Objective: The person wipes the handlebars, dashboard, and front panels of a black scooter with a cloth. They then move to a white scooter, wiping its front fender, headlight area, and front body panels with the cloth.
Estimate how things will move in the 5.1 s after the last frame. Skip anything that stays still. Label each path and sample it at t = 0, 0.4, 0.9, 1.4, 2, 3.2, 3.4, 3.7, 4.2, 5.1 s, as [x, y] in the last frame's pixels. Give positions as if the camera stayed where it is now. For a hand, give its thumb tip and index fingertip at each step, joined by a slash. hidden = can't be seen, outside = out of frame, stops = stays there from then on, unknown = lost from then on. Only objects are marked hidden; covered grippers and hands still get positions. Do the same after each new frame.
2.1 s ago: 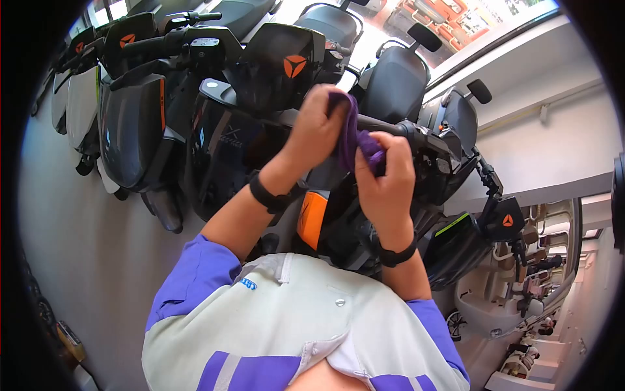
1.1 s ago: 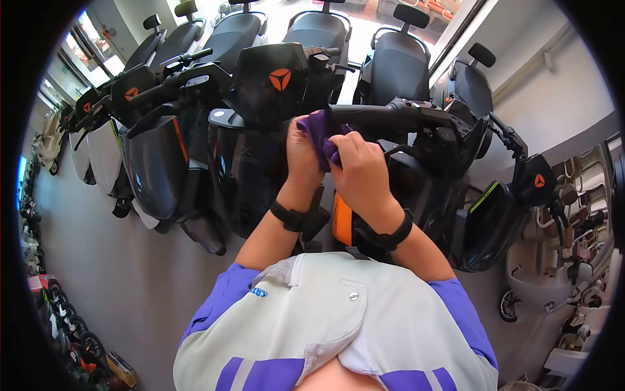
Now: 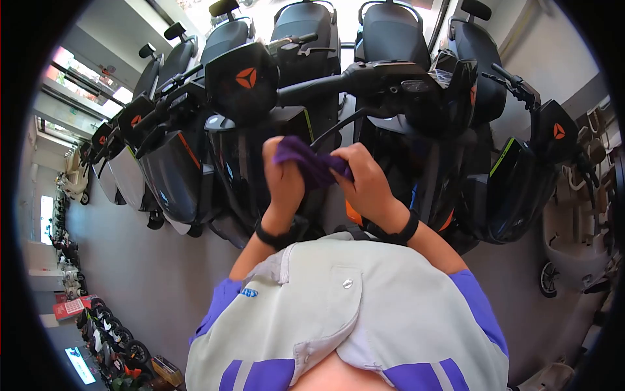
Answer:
purple cleaning cloth: [312, 163] [366, 111] [349, 138] [347, 172] [379, 129] [391, 137] [396, 133] [392, 132] [435, 115] [306, 97]
left hand: [296, 148]/[291, 144] [349, 129]/[353, 115] [333, 146]/[335, 132] [343, 180]/[343, 177] [371, 138]/[372, 121] [378, 163]/[392, 147] [376, 148]/[388, 134] [374, 150]/[382, 136] [398, 137]/[424, 119] [304, 80]/[303, 82]
right hand: [337, 173]/[338, 156] [374, 118]/[373, 99] [364, 145]/[362, 135] [361, 170]/[357, 156] [385, 132]/[400, 116] [405, 137]/[399, 127] [412, 140]/[406, 125] [408, 144]/[402, 129] [436, 117]/[447, 108] [324, 71]/[309, 65]

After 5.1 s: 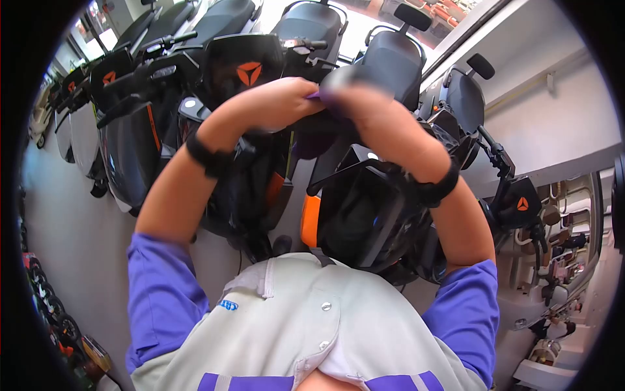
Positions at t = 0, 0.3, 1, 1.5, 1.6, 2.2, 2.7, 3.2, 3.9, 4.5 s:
purple cleaning cloth: [317, 127] [325, 126] [351, 174] [403, 203] [386, 189] [369, 182] [308, 221] [312, 187] [306, 198] [359, 155]
left hand: [321, 106]/[316, 105] [305, 95]/[329, 109] [305, 179]/[317, 159] [385, 206]/[405, 191] [361, 200]/[384, 184] [344, 196]/[356, 180] [312, 237]/[315, 232] [314, 214]/[314, 205] [305, 223]/[305, 218] [351, 173]/[359, 161]
right hand: [350, 108]/[336, 94] [350, 107]/[341, 95] [394, 181]/[400, 165] [419, 207]/[427, 196] [401, 204]/[404, 192] [383, 196]/[390, 182] [315, 230]/[313, 223] [308, 201]/[309, 194] [304, 214]/[306, 205] [369, 162]/[369, 150]

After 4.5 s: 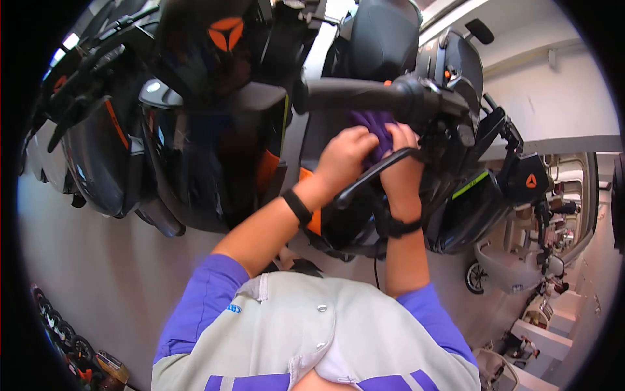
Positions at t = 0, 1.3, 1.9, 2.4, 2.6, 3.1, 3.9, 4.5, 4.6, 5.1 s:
purple cleaning cloth: [376, 132] [225, 113] [242, 125] [137, 124] [137, 116] [121, 128] hidden hidden [80, 39] hidden
left hand: [366, 154]/[376, 140] [216, 157]/[224, 144] [227, 177]/[234, 162] [130, 148]/[126, 132] [124, 144]/[121, 128] [117, 146]/[119, 126] unknown
right hand: [389, 141]/[389, 126] [243, 114]/[253, 92] [254, 122]/[255, 106] [150, 126]/[149, 107] [145, 100]/[153, 91] [130, 120]/[127, 110] unknown

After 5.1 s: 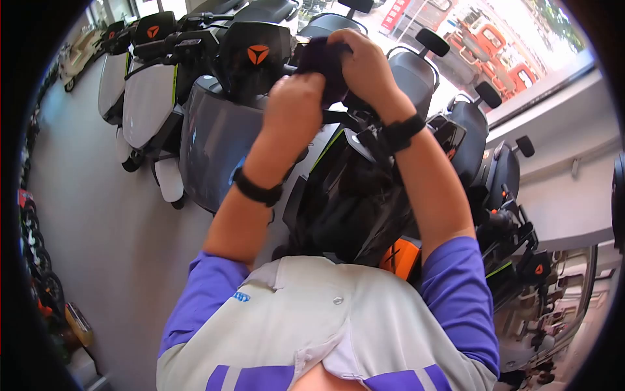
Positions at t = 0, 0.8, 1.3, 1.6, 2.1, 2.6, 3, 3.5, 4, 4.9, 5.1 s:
purple cleaning cloth: [323, 68] [300, 83] [317, 109] [357, 130] [382, 161] [392, 178] [440, 204] [449, 187] [453, 183] [407, 230] [427, 224]
left hand: [313, 100]/[322, 86] [306, 120]/[309, 103] [325, 151]/[336, 129] [347, 173]/[357, 148] [383, 191]/[389, 166] [389, 209]/[401, 194] [422, 219]/[436, 205] [437, 211]/[440, 197] [445, 208]/[450, 196] [400, 251]/[405, 245] [414, 244]/[424, 237]
right hand: [344, 54]/[330, 41] [318, 67]/[307, 56] [348, 127]/[339, 116] [368, 154]/[363, 146] [401, 179]/[400, 167] [414, 203]/[411, 195] [448, 209]/[448, 200] [448, 190]/[453, 184] [449, 180]/[449, 174] [407, 230]/[409, 227] [431, 222]/[433, 216]

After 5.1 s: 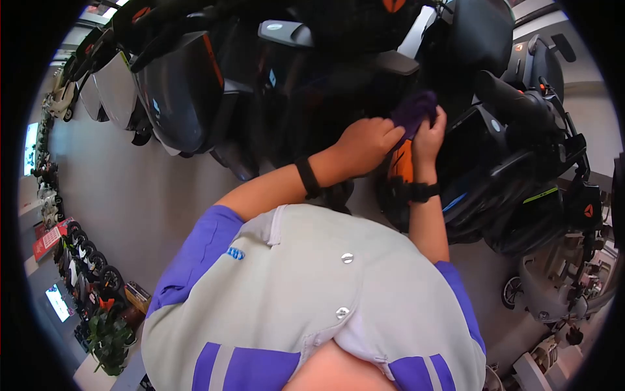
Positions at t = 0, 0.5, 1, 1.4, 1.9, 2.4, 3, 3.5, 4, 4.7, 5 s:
purple cleaning cloth: [413, 114] [278, 87] [250, 110] [252, 93] [277, 159] [334, 178] [220, 112] [196, 116] [200, 83] [165, 58] [172, 75]
left hand: [386, 144]/[401, 133] [252, 97]/[254, 84] [246, 146]/[248, 136] [252, 124]/[255, 121] [274, 191]/[281, 186] [310, 196]/[321, 192] [200, 118]/[201, 110] [173, 137]/[175, 134] [177, 106]/[182, 99] [164, 98]/[167, 82] [163, 115]/[166, 104]
right hand: [425, 112]/[429, 103] [307, 79]/[317, 66] [239, 119]/[240, 119] [247, 105]/[252, 104] [276, 181]/[274, 175] [344, 186]/[339, 174] [232, 116]/[236, 106] [212, 118]/[222, 106] [217, 86]/[227, 71] [164, 59]/[163, 52] [170, 91]/[164, 82]

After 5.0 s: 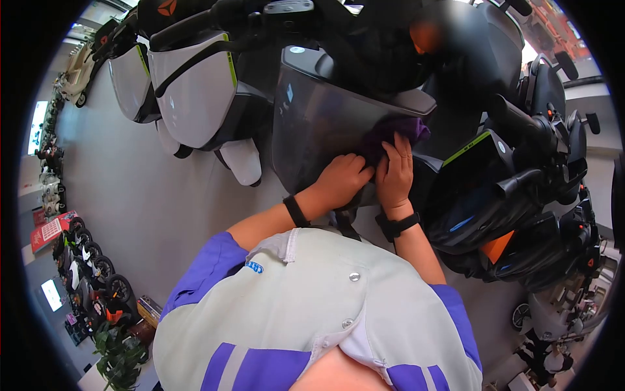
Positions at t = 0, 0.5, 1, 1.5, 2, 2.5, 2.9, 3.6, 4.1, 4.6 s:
purple cleaning cloth: [393, 137] [272, 73] [309, 95] [271, 2] [253, 3] [168, 26] [123, 77] [169, 85] [281, 101] [346, 118]
left hand: [361, 182]/[371, 171] [262, 103]/[265, 83] [289, 119]/[305, 101] [293, 63]/[289, 27] [239, 51]/[243, 7] [154, 67]/[146, 40] [141, 103]/[122, 86] [207, 123]/[189, 109] [263, 123]/[266, 101] [327, 120]/[346, 113]
right hand: [385, 157]/[382, 143] [272, 68]/[283, 62] [326, 111]/[322, 95] outside outside [193, 4]/outside [142, 51]/[127, 44] [182, 107]/[153, 101] [294, 97]/[287, 72] [364, 117]/[363, 97]

